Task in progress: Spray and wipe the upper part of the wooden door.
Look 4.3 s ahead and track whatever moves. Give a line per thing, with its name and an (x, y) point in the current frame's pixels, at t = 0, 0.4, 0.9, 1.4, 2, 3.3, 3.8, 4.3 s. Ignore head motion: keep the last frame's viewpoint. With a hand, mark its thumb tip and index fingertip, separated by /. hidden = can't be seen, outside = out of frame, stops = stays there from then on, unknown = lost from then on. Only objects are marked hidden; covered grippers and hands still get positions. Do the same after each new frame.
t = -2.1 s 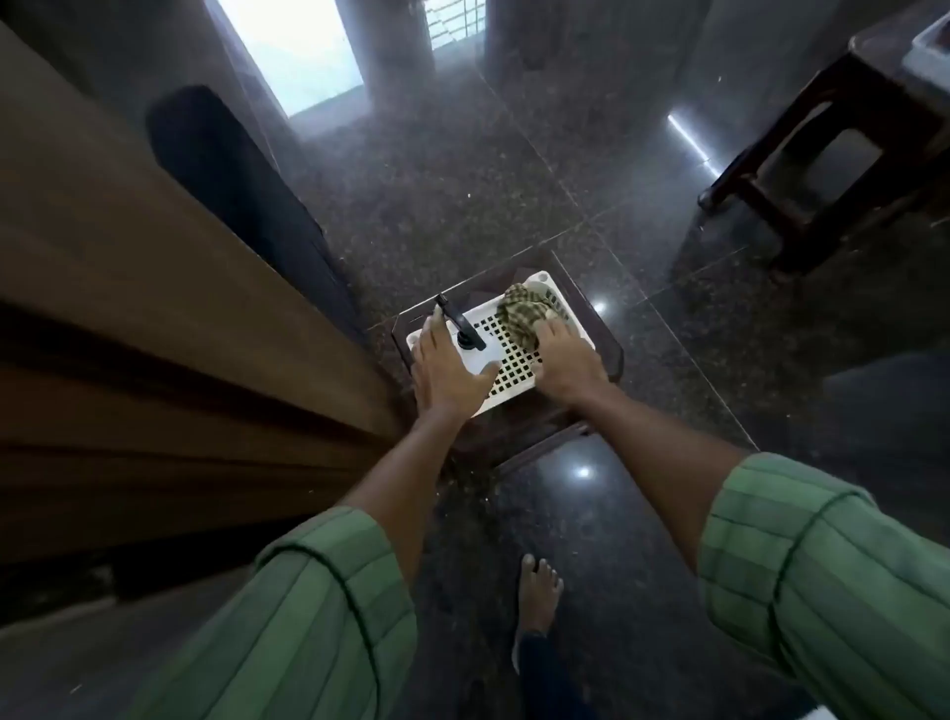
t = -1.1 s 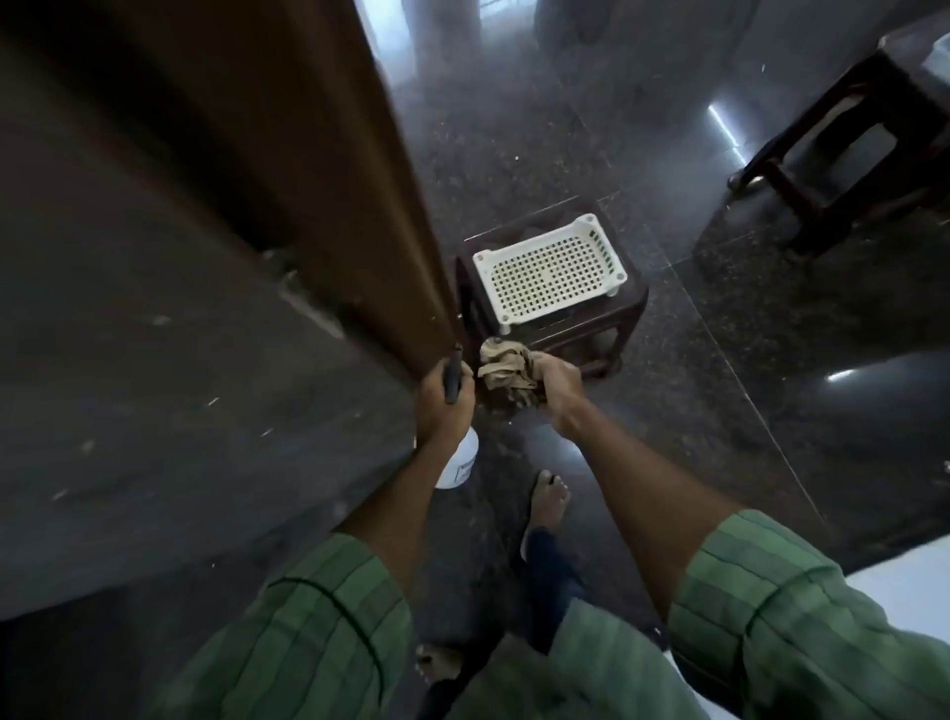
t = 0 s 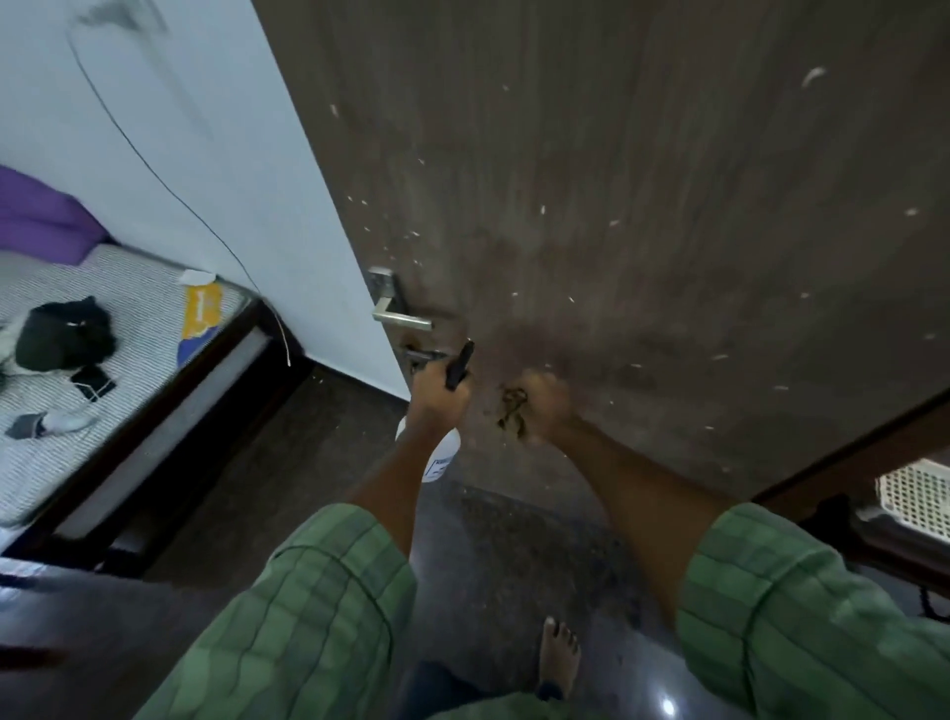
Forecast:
white spray bottle with black nozzle: (438, 428) (350, 331) (193, 22) outside hidden hidden hidden hidden
checkered brown rag: (514, 410) (418, 300) outside hidden hidden hidden hidden hidden
left hand: (468, 377)/(465, 388) (377, 266)/(377, 288) outside unknown
right hand: (520, 403)/(505, 399) (433, 287)/(412, 278) outside unknown

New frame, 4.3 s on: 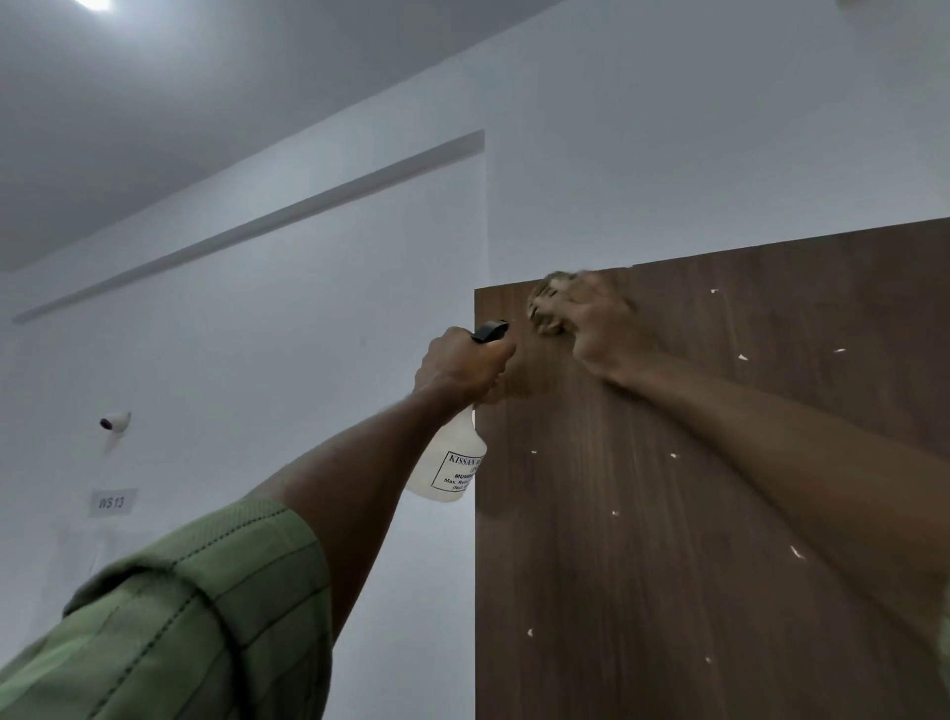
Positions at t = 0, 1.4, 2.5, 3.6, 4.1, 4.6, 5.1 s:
white spray bottle with black nozzle: (454, 432) (579, 419) (680, 425) (822, 394) (878, 394) outside outside
checkered brown rag: (554, 303) (685, 276) (777, 311) (889, 333) (942, 289) outside outside
left hand: (509, 347)/(502, 369) (660, 332)/(628, 354) (766, 318)/(724, 347) (946, 281)/(857, 317) outside/(916, 314) outside outside
right hand: (585, 323)/(537, 304) (735, 297)/(670, 281) (841, 330)/(755, 318) outside/(874, 341) outside/(927, 303) outside outside

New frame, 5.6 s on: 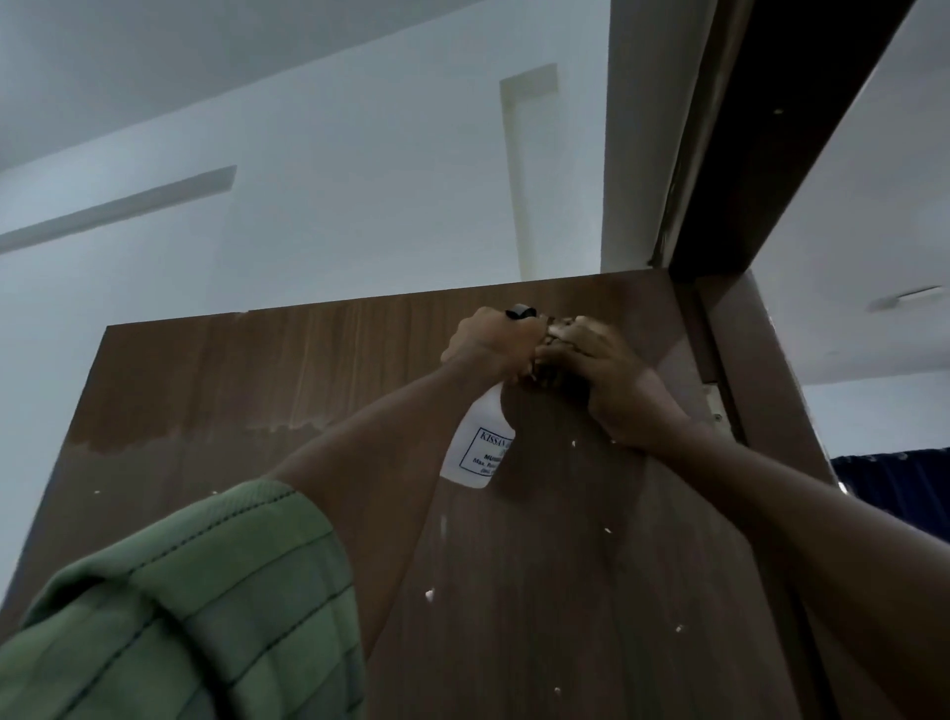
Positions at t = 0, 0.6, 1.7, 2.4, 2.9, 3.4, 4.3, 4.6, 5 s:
white spray bottle with black nozzle: (485, 417) (541, 422) (546, 500) (532, 510) (510, 513) (496, 515) (430, 510) (414, 520) (373, 539)
checkered brown rag: (557, 358) (630, 284) (650, 338) (677, 463) (637, 457) (613, 416) (566, 384) (522, 466) (497, 454)
left hand: (538, 322)/(532, 351) (594, 331)/(586, 357) (634, 431)/(604, 437) (605, 423)/(591, 444) (577, 426)/(564, 443) (562, 426)/(546, 442) (496, 414)/(477, 432) (481, 425)/(462, 443) (446, 441)/(425, 463)
right hand: (597, 381)/(547, 357) (656, 332)/(627, 266) (672, 349)/(645, 313) (706, 522)/(672, 453) (674, 505)/(625, 448) (645, 461)/(598, 399) (600, 418)/(555, 367) (564, 491)/(506, 462) (540, 472)/(475, 460)

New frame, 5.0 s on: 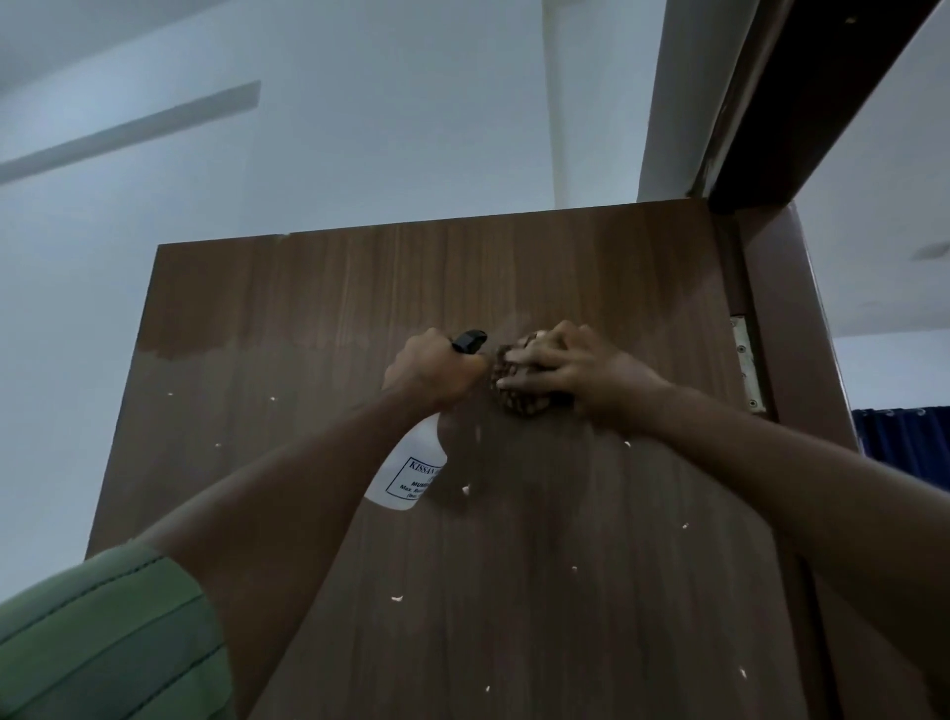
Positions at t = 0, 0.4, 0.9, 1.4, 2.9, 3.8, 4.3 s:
white spray bottle with black nozzle: (417, 441) (388, 448) (355, 465) (327, 469) (201, 476) (116, 486) (79, 489)
checkered brown rag: (528, 374) (505, 371) (490, 320) (440, 378) (368, 332) (275, 381) (239, 419)
left hand: (483, 359)/(463, 378) (465, 366)/(441, 388) (429, 380)/(408, 401) (403, 379)/(385, 404) (279, 385)/(267, 409) (208, 391)/(194, 419) (171, 399)/(158, 425)
right hand: (567, 392)/(508, 378) (542, 379)/(485, 370) (515, 346)/(473, 317) (458, 399)/(407, 378) (387, 368)/(353, 326) (288, 406)/(248, 382) (269, 433)/(215, 425)

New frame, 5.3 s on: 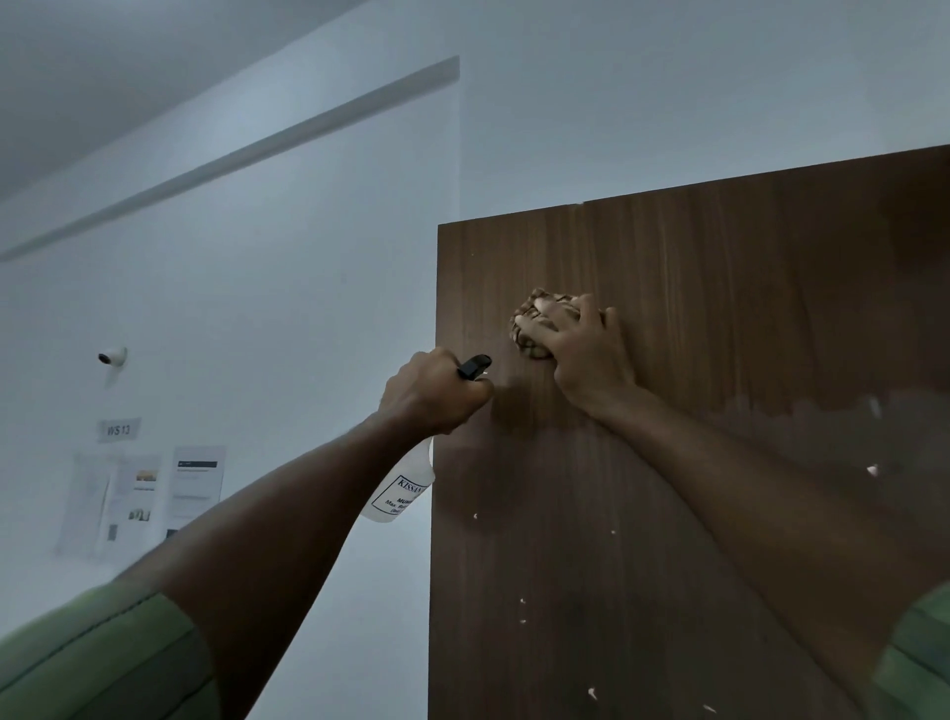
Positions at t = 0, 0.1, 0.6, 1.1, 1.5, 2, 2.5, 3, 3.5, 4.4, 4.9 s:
white spray bottle with black nozzle: (413, 457) (402, 464) (371, 480) (372, 480) (364, 474) (348, 493) (360, 541) (393, 545) (404, 544) (451, 570) (529, 578)
checkered brown rag: (543, 324) (522, 357) (482, 399) (475, 321) (453, 406) (452, 438) (473, 453) (497, 429) (529, 425) (590, 442) (625, 527)
left hand: (482, 380)/(465, 403) (473, 386)/(454, 408) (446, 401)/(427, 426) (442, 399)/(418, 427) (429, 392)/(417, 421) (402, 418)/(401, 436) (421, 458)/(418, 480) (454, 455)/(440, 482) (463, 455)/(442, 485) (511, 478)/(488, 510) (589, 476)/(571, 503)
right hand: (566, 348)/(527, 320) (538, 383)/(498, 358) (509, 410)/(461, 410) (503, 343)/(458, 319) (477, 412)/(437, 421) (485, 448)/(440, 443) (493, 455)/(458, 453) (524, 458)/(475, 429) (551, 459)/(507, 424) (611, 468)/(563, 436) (642, 531)/(603, 525)

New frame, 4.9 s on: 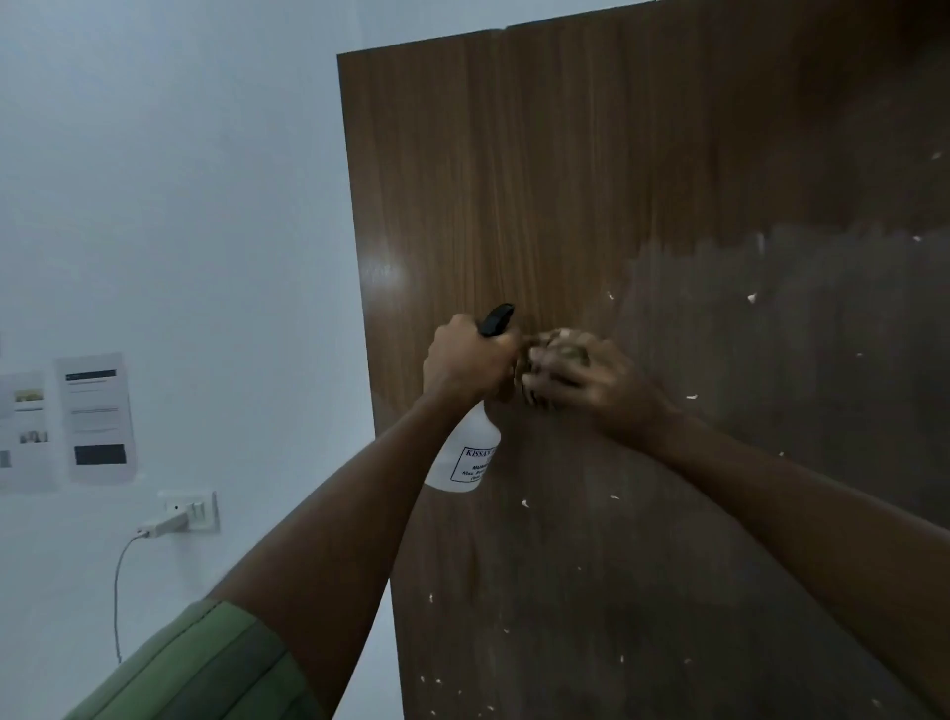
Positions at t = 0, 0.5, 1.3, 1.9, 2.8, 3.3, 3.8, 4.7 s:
white spray bottle with black nozzle: (469, 420) (511, 427) (577, 383) (602, 382) (675, 369) (725, 357) (769, 358) (834, 349)
checkered brown rag: (552, 368) (594, 361) (656, 271) (687, 344) (765, 320) (816, 268) (879, 223) (949, 221)
left hand: (519, 323)/(504, 353) (556, 333)/(545, 363) (622, 288)/(608, 311) (648, 291)/(643, 314) (723, 277)/(723, 303) (785, 262)/(775, 289) (828, 270)/(824, 294) (899, 259)/(891, 284)
right hand: (566, 369)/(532, 369) (610, 362)/(582, 361) (667, 289)/(636, 268) (701, 361)/(670, 337) (788, 336)/(749, 312) (834, 291)/(798, 257) (900, 248)/(867, 212) outside/(937, 212)

